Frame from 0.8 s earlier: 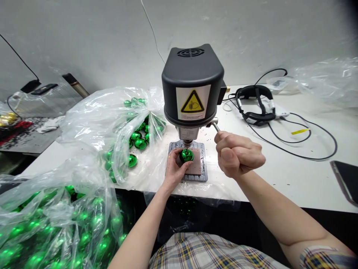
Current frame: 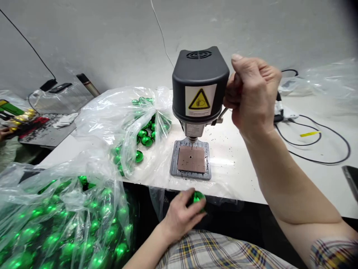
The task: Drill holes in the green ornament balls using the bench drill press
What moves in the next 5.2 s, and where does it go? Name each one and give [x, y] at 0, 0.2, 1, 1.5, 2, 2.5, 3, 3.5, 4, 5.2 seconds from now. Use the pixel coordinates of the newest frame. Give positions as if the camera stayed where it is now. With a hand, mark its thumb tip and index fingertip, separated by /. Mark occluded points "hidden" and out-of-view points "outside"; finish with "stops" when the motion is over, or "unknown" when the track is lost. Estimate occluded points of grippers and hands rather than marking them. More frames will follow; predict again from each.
green ornament ball: [197, 198] [188, 205] hidden hidden hidden hidden hidden hidden hidden hidden
green ornament ball: hidden hidden [152, 136] [177, 149] [191, 153] [192, 152] [191, 153] [191, 153] [187, 188] hidden
drill press feed lever: [224, 112] [223, 112] [223, 110] [224, 110] [225, 110] [223, 111] [221, 122] [221, 127] [224, 113] [224, 111]
left hand: [198, 205]/[200, 197] [195, 219]/[198, 207] [148, 134]/[150, 129] [181, 153]/[175, 142] [195, 159]/[192, 147] [197, 157]/[191, 146] [197, 158]/[190, 148] [197, 158]/[189, 149] [195, 189]/[185, 180] [148, 135]/[154, 135]
right hand: [233, 56]/[241, 86] [236, 59]/[238, 88] [237, 58]/[239, 91] [237, 55]/[244, 87] [238, 53]/[244, 87] [240, 58]/[246, 92] [230, 123]/[241, 150] [219, 144]/[234, 162] [234, 62]/[241, 89] [239, 64]/[241, 96]

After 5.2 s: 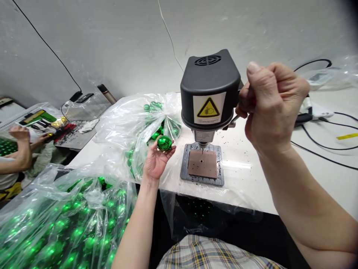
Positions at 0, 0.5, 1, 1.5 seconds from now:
green ornament ball: [164, 143] [191, 154] [203, 157] [202, 158]
drill press feed lever: [236, 118] [239, 118] [239, 117] [234, 126]
left hand: [159, 140]/[165, 139] [194, 157]/[187, 149] [207, 164]/[199, 152] [207, 164]/[200, 153]
right hand: [252, 69]/[256, 102] [259, 60]/[257, 98] [253, 63]/[264, 99] [252, 108]/[253, 144]

